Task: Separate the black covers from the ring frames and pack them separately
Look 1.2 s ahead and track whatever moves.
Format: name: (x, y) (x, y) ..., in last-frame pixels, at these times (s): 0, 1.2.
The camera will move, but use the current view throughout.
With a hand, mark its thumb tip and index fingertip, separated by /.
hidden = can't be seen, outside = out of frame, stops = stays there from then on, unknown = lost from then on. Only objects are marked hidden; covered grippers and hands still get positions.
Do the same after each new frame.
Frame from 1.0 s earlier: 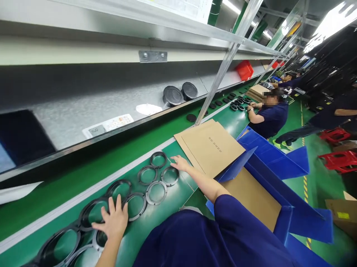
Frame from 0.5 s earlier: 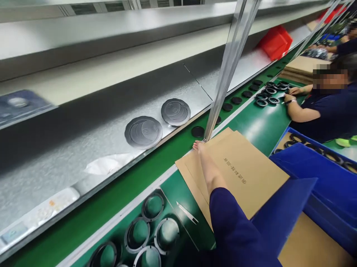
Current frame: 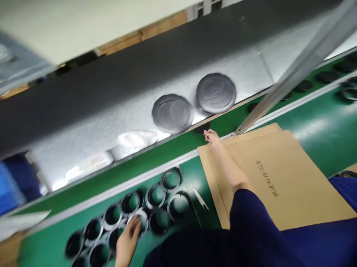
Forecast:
black round vent cover: (202, 128) outside
right hand: (204, 131)/(205, 134) outside

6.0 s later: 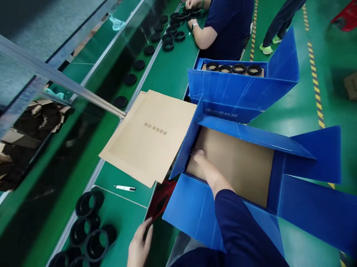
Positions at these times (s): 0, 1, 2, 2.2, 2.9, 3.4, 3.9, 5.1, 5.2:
brown cardboard sheet: (234, 165) (226, 160) (226, 160) (226, 160) (226, 160) (226, 160) (234, 162) outside hidden
blue plastic box with flaps: (234, 178) (222, 176) (217, 170) (218, 170) (229, 171) (234, 176) (237, 174) (207, 195) (207, 195)
left hand: (153, 227)/(154, 220) (179, 162)/(180, 150) (179, 162)/(176, 153) (179, 161)/(175, 155) (183, 160)/(180, 155) (180, 171)/(172, 157) (164, 222)/(165, 210) (147, 179)/(140, 170) (145, 178)/(136, 171)
right hand: (190, 154)/(192, 152) (241, 129)/(235, 130) (232, 140)/(233, 141) (238, 155)/(235, 152) (332, 169)/(330, 156) (297, 165)/(304, 155) (184, 167)/(186, 163) unknown

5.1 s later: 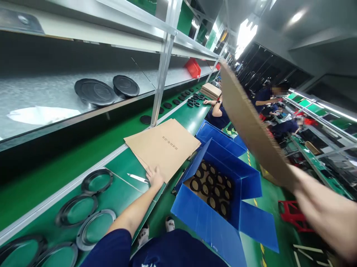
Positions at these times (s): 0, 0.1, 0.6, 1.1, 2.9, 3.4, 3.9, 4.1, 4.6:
brown cardboard sheet: (217, 123) (217, 114) (166, 144) (167, 142) (180, 142) stops
bunch of black ring frames: hidden hidden hidden hidden hidden hidden (139, 216) (122, 219) (131, 211)

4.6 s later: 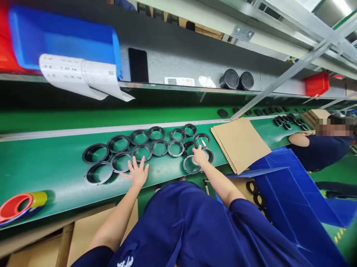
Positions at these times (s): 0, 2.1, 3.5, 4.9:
bunch of black ring frames: (198, 154) (195, 146) stops
black round vent cover: (223, 113) (210, 111) (176, 165) (183, 157)
left hand: (147, 164)/(144, 158) (173, 147)/(169, 152) (164, 161)/(176, 151) (178, 155)/(183, 144)
right hand: (196, 158)/(194, 152) (213, 109)/(215, 112) (198, 157)/(190, 154) (204, 149)/(198, 146)

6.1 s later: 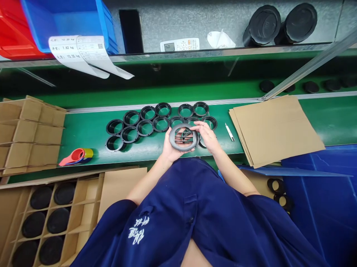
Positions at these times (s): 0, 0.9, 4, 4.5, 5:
black round vent cover: (267, 86) (267, 86) (267, 86) (267, 86) (218, 85)
left hand: (172, 127)/(188, 128) (182, 146)/(180, 143) unknown
right hand: (201, 127)/(191, 129) (182, 154)/(183, 135) (227, 117)/(228, 105) (254, 86)/(250, 87) (221, 91)/(223, 98)

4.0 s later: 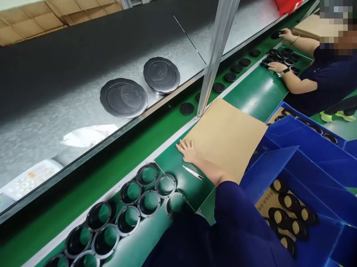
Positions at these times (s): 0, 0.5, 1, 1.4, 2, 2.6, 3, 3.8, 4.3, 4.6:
black round vent cover: (187, 108) (187, 108) (144, 156) outside outside outside outside (179, 208) stops
right hand: (184, 157)/(176, 146) (185, 114)/(183, 117) (153, 158)/(161, 159) outside/(139, 253) outside outside outside (173, 223)/(176, 198) (167, 190)/(166, 177) (187, 115)/(185, 113)

